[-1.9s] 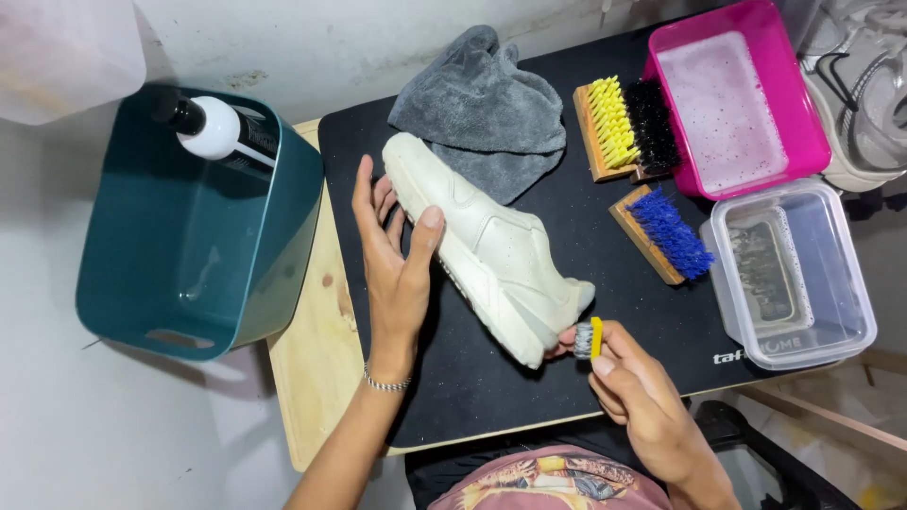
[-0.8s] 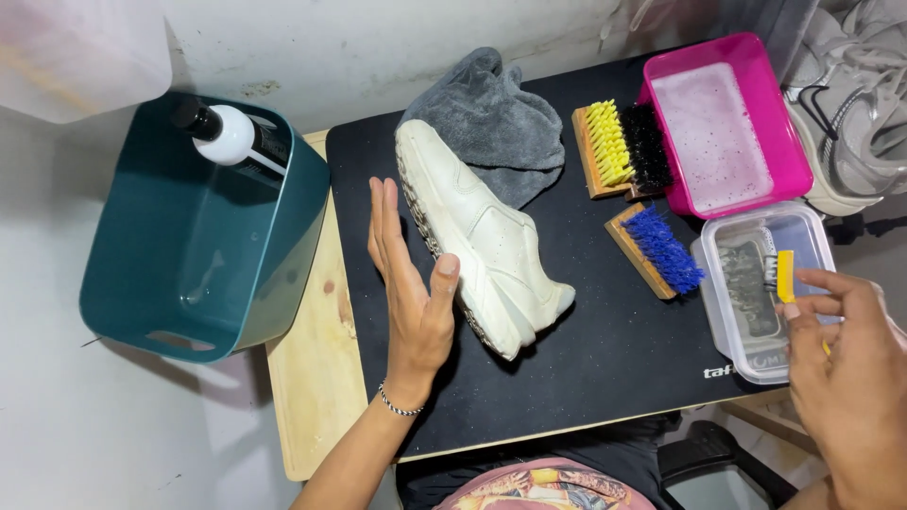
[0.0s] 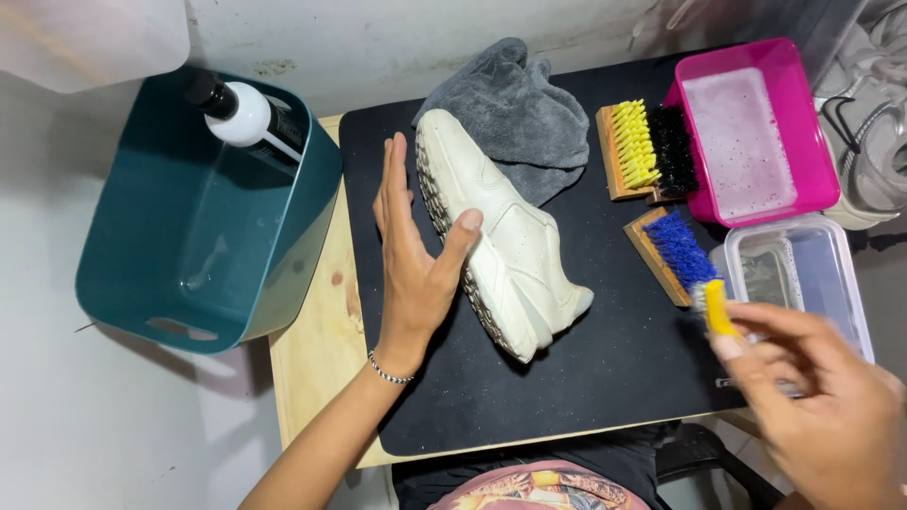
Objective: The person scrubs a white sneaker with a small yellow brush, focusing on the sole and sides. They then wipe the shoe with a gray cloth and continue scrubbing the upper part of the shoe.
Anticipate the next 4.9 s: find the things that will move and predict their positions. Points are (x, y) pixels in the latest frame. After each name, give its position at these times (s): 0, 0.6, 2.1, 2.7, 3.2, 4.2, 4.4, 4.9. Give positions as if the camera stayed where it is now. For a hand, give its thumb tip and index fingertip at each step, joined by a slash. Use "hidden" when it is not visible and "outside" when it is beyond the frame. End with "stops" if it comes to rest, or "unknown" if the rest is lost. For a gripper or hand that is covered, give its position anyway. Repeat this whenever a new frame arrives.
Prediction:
small yellow brush: (726, 326) (565, 367) (563, 363) (566, 372) (571, 375) (559, 357) (548, 328) (558, 337)
left hand: (473, 212)/(398, 141) (459, 191)/(400, 141) (454, 168)/(444, 122) (458, 169)/(445, 124) (464, 167)/(447, 122) stops
right hand: (728, 339)/(736, 305) (563, 374)/(572, 347) (561, 367)/(570, 377) (566, 381)/(572, 396) (573, 376)/(580, 396) (555, 361)/(559, 370) (541, 333)/(553, 342) (551, 338)/(557, 351)

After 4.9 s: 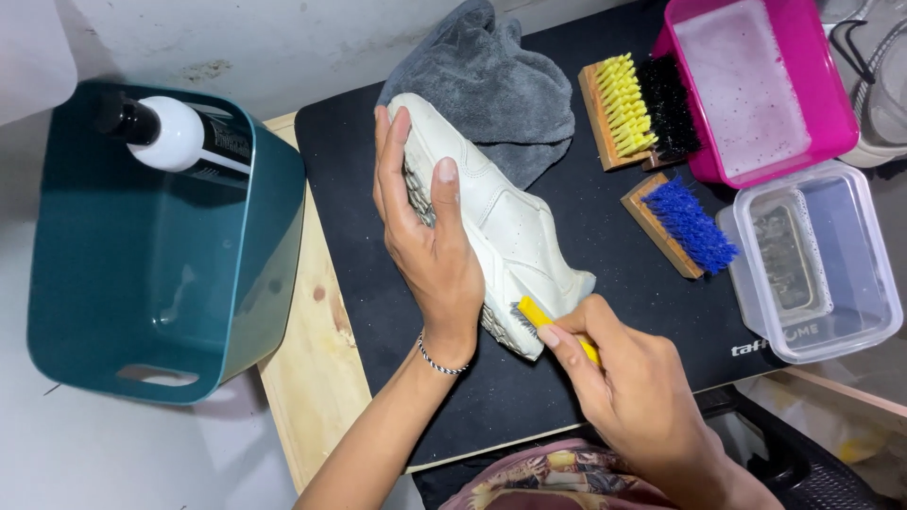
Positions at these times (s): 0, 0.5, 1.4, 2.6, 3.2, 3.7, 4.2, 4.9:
small yellow brush: (561, 333) (557, 317) (586, 379) (603, 306) (562, 359) (574, 367) (573, 366) (541, 318)
right hand: (554, 336)/(562, 347) (549, 316)/(560, 331) (582, 386)/(599, 401) (555, 321)/(536, 329) (554, 365)/(542, 350) (565, 370)/(569, 382) (567, 371)/(567, 373) (528, 322)/(543, 331)

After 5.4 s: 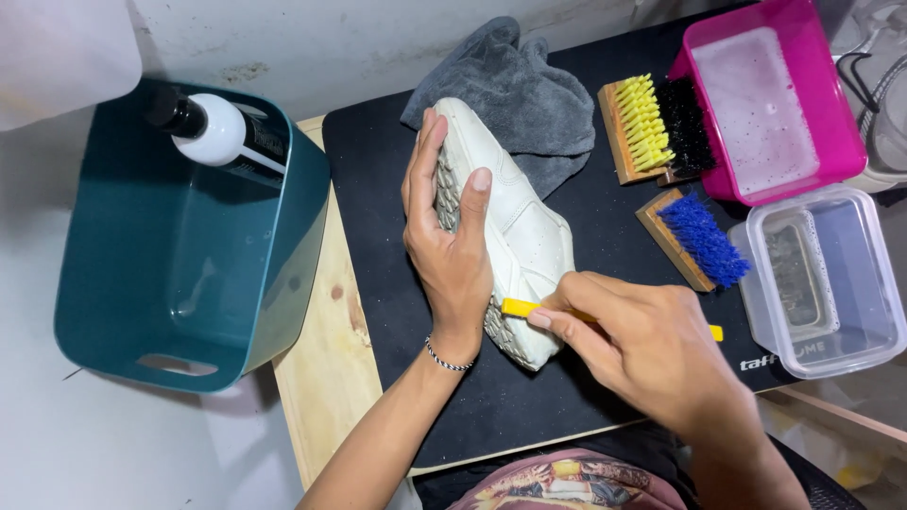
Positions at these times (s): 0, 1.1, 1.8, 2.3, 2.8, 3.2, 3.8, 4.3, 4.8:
small yellow brush: (595, 319) (562, 327) (549, 257) (554, 251) (532, 299) (597, 213) (565, 306) (569, 310) (553, 240)
left hand: (477, 173)/(442, 124) (510, 181)/(507, 122) stops
right hand: (540, 317)/(572, 333) (509, 357)/(532, 357) (492, 325)/(501, 338) (496, 313)/(503, 322) (489, 346)/(498, 374) (572, 247)/(531, 276) (516, 344)/(515, 373) (519, 349)/(518, 373) (506, 286)/(497, 309)

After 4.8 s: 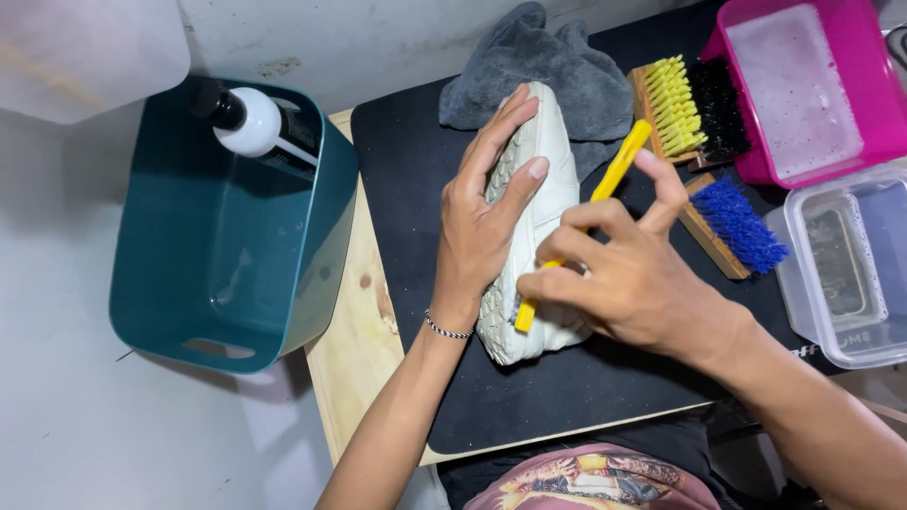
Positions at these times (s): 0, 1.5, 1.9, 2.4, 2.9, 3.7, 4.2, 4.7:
small yellow brush: (585, 222) (579, 281) (578, 262) (600, 240) (591, 235) (617, 245) (592, 249) (586, 215)
right hand: (537, 269)/(528, 293) (544, 305)/(531, 349) (528, 312)/(528, 327) (535, 283)/(532, 299) (550, 272)/(526, 287) (553, 286)/(547, 301) (545, 289)/(544, 303) (545, 245)/(553, 267)

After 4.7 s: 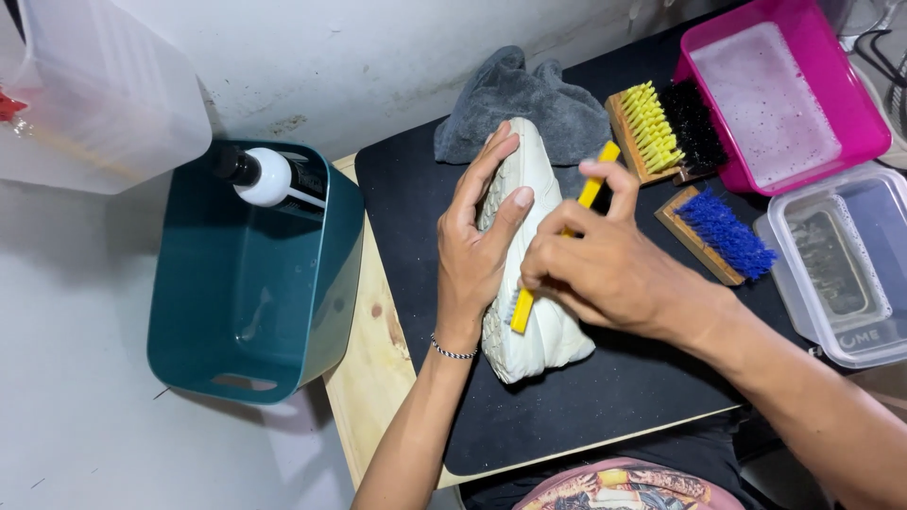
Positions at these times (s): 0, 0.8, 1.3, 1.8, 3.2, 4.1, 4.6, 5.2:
white sneaker: (530, 249) (531, 248) (532, 250) (530, 249) (526, 254) (507, 328) stops
small yellow brush: (565, 235) (588, 259) (584, 280) (581, 289) (608, 268) (567, 301) (582, 285) (569, 312)
left hand: (527, 190)/(517, 140) (525, 190)/(516, 138) (525, 190)/(516, 139) (524, 189)/(515, 137) (518, 186)/(498, 115) (545, 238)/(575, 193) (548, 244)/(574, 197) (556, 246)/(584, 209)
right hand: (531, 265)/(539, 285) (543, 296)/(538, 312) (541, 325)/(538, 334) (542, 332)/(528, 344) (607, 270)/(594, 256) (524, 336)/(510, 335) (537, 300)/(525, 316) (516, 324)/(507, 338)

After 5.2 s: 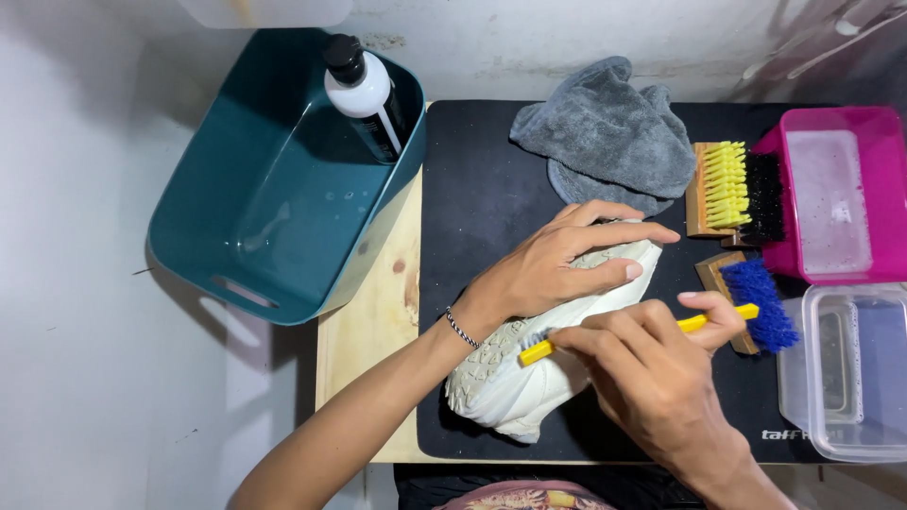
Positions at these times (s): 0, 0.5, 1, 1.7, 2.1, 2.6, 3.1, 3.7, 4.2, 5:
white sneaker: (550, 331) (550, 334) (554, 338) (561, 323) (570, 338) (566, 353) (569, 350) stops
small yellow brush: (638, 333) (647, 297) (673, 296) (622, 320) (653, 338) (655, 364) (690, 346) (678, 347) (627, 362) (709, 337)
left hand: (634, 266)/(671, 240) (634, 265)/(677, 235) (640, 261)/(676, 226) (522, 414)/(516, 321) (509, 412)/(531, 337) (509, 408)/(533, 342) (505, 409)/(532, 338) (511, 406)/(531, 338) stops
right hand: (577, 327)/(560, 338) (609, 326)/(580, 322) (612, 305)/(599, 313) (580, 341)/(559, 340) (581, 354)/(589, 351) (576, 367)/(585, 368) (621, 345)/(638, 340) (591, 346)/(602, 348) (551, 361)/(562, 367) (645, 325)/(653, 328)

